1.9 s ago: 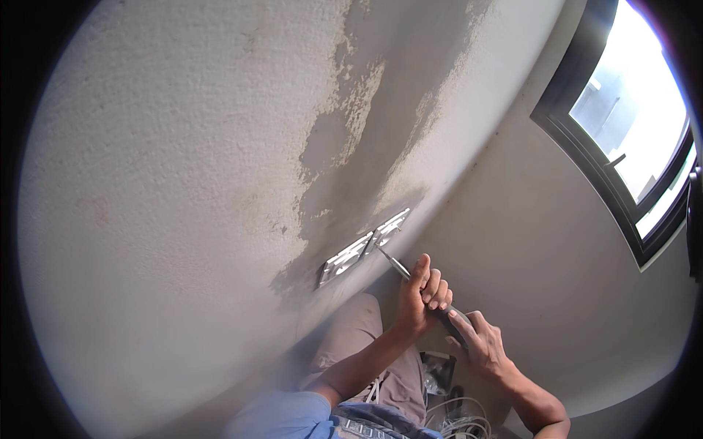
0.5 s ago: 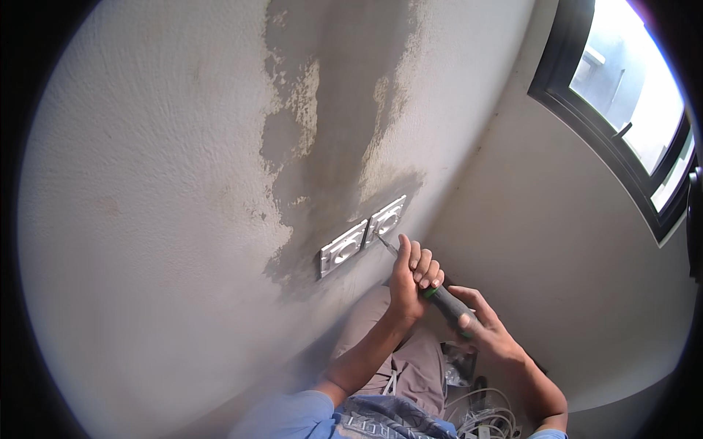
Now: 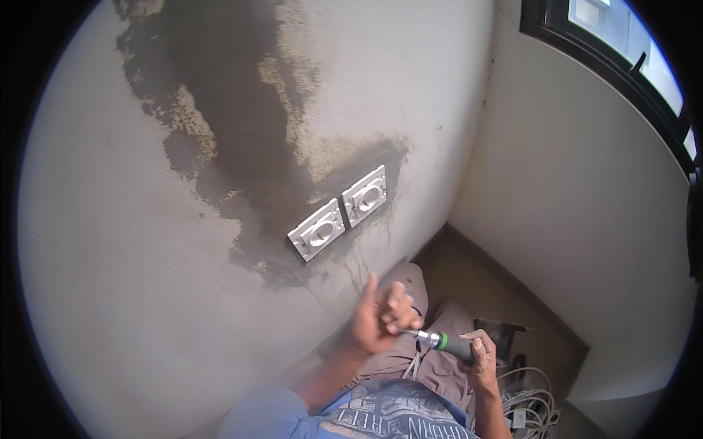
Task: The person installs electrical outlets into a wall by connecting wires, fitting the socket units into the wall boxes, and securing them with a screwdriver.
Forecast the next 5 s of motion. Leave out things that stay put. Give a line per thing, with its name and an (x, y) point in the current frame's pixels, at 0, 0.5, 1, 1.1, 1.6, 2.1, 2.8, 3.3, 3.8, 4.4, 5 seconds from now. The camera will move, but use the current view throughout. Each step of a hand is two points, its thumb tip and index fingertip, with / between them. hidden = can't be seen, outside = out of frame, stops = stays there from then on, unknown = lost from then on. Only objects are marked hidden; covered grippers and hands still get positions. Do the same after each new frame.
green and black ratchet screwdriver: (442, 341) (412, 352) (412, 359) (412, 361) (405, 355) (416, 358) (424, 351) (422, 364) (424, 362) (405, 369) (410, 362)
left hand: (366, 276)/(392, 311) (424, 365)/(418, 341) (425, 343)/(422, 366) (420, 337)/(424, 365) (403, 335)/(415, 362) (407, 341)/(417, 367) (414, 352)/(405, 367) (425, 357)/(416, 374) (418, 342)/(424, 373) (427, 355)/(421, 373) (428, 369)/(418, 373)
right hand: (476, 339)/(460, 340) (454, 324)/(450, 333) (430, 331)/(435, 345) (430, 334)/(433, 342) (430, 345)/(422, 335) (442, 349)/(432, 337) (441, 355)/(434, 350) (443, 357)/(433, 348) (455, 363)/(440, 350) (438, 346)/(437, 346) (435, 350)/(440, 348)

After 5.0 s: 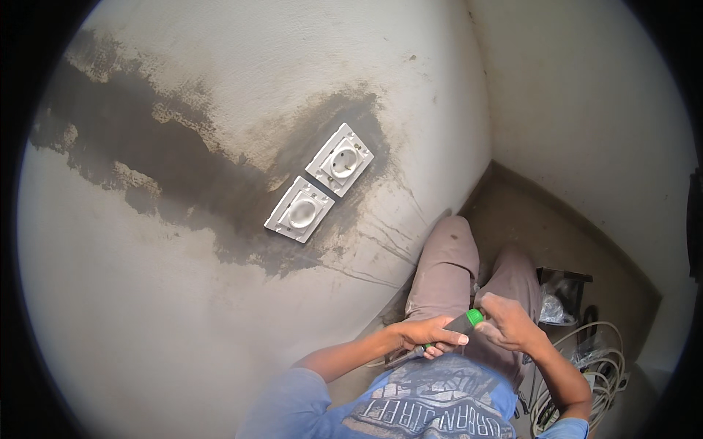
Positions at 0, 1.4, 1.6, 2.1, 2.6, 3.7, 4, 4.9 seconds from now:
green and black ratchet screwdriver: (448, 333) (495, 249) (489, 241) (452, 190) (451, 188) (452, 192) stops
left hand: (468, 340)/(459, 343) (372, 155)/(398, 150) (371, 154)/(395, 146) (385, 159)/(396, 143) (385, 154)/(396, 142) (402, 139)/(425, 165) (396, 136)/(421, 164) (397, 139)/(426, 160)
right hand: (474, 318)/(483, 314) (510, 269)/(506, 253) (501, 266)/(505, 246) (488, 228)/(478, 196) (484, 209)/(482, 187) (488, 229)/(480, 180) (488, 238)/(480, 190) (490, 238)/(490, 197)

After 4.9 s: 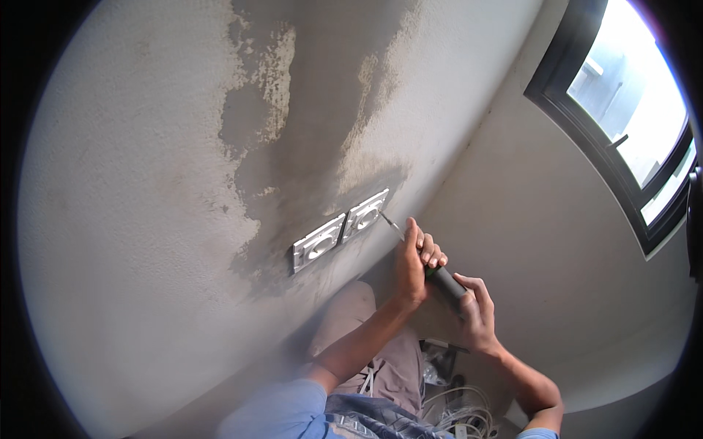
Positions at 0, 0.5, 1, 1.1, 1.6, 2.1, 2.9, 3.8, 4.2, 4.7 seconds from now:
left hand: (403, 218)/(417, 243) (405, 213)/(418, 239) (396, 213)/(411, 238) (398, 212)/(413, 238) (397, 209)/(410, 235) (390, 205)/(402, 231) (391, 201)/(400, 227) (392, 200)/(399, 224) (393, 200)/(403, 225) (394, 202)/(402, 230)
right hand: (452, 307)/(454, 281) (459, 300)/(454, 272) (474, 284)/(463, 268) (454, 302)/(466, 269) (461, 301)/(474, 265) (461, 303)/(465, 269) (476, 272)/(446, 277) (463, 298)/(460, 267) (478, 281)/(454, 264) (469, 289)/(451, 275)

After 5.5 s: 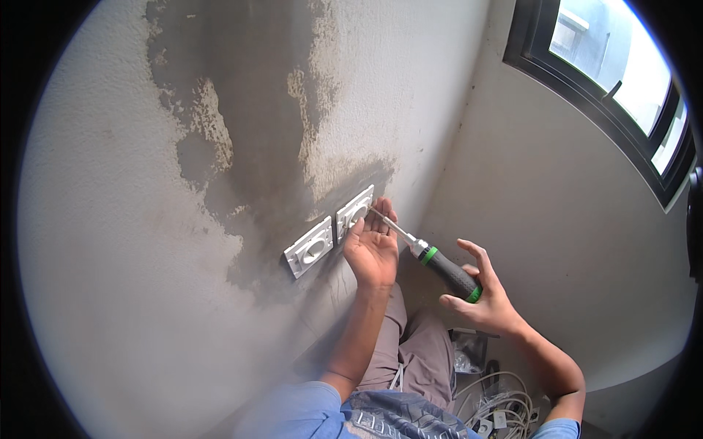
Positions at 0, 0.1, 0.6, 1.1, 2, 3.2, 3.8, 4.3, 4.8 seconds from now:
left hand: (358, 219)/(374, 202) (360, 220)/(376, 202) (360, 222)/(371, 198) (360, 223)/(371, 198) (365, 226)/(375, 202) (371, 224)/(377, 201) (410, 218)/(433, 232) (411, 212)/(423, 233) (408, 206)/(419, 236)
right hand: (446, 297)/(459, 242) (448, 290)/(454, 248) (452, 290)/(458, 258) (458, 281)/(451, 252) (456, 283)/(450, 258) (471, 263)/(450, 259) (481, 254)/(464, 262) (477, 255)/(458, 262) (485, 254)/(463, 262)

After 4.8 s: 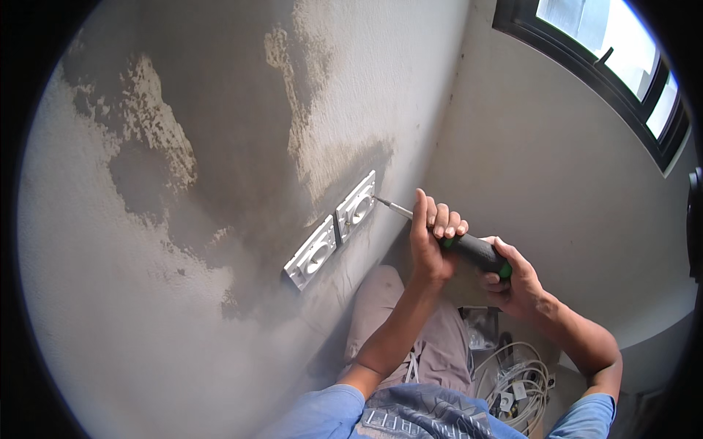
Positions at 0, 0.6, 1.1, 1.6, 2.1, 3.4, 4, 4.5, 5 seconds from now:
green and black ratchet screwdriver: (450, 240) (451, 243) (449, 244) (451, 241) (448, 237) (413, 348) (422, 325) (448, 338) (438, 321)
left hand: (412, 191)/(428, 222) (412, 189)/(424, 224) (413, 187)/(424, 225) (413, 186)/(423, 223) (407, 184)/(420, 220) (334, 230)/(348, 186) (345, 233)/(363, 185) (423, 302)/(427, 302) (390, 290)/(394, 283)
right hand: (500, 235)/(476, 245) (504, 248)/(478, 242) (504, 247)/(483, 241) (502, 250)/(488, 229) (505, 240)/(476, 241) (412, 363)/(411, 359) (431, 341)/(429, 328) (451, 355)/(439, 344) (454, 341)/(452, 319)

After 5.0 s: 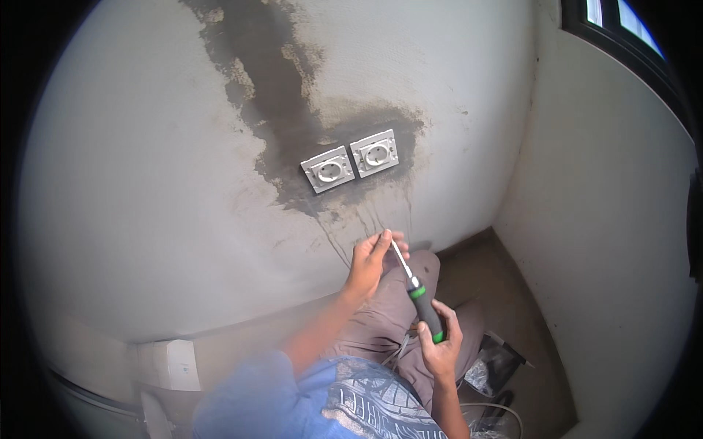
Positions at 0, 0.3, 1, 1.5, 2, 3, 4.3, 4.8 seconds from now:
green and black ratchet screwdriver: (417, 292) (412, 229) (405, 220) (408, 222) (414, 223) (410, 226) (411, 226) (410, 220)
left hand: (387, 234)/(400, 236) (375, 190)/(380, 174) (374, 178)/(383, 166) (377, 174)/(384, 165) (401, 212)/(422, 187) (396, 185)/(408, 195) (399, 169)/(403, 195) (398, 168)/(402, 192)
right hand: (421, 324)/(435, 304) (418, 273)/(434, 252) (410, 261)/(423, 240) (414, 266)/(417, 235) (418, 260)/(423, 224) (428, 280)/(424, 239) (440, 241)/(437, 242) (439, 244)/(439, 241)

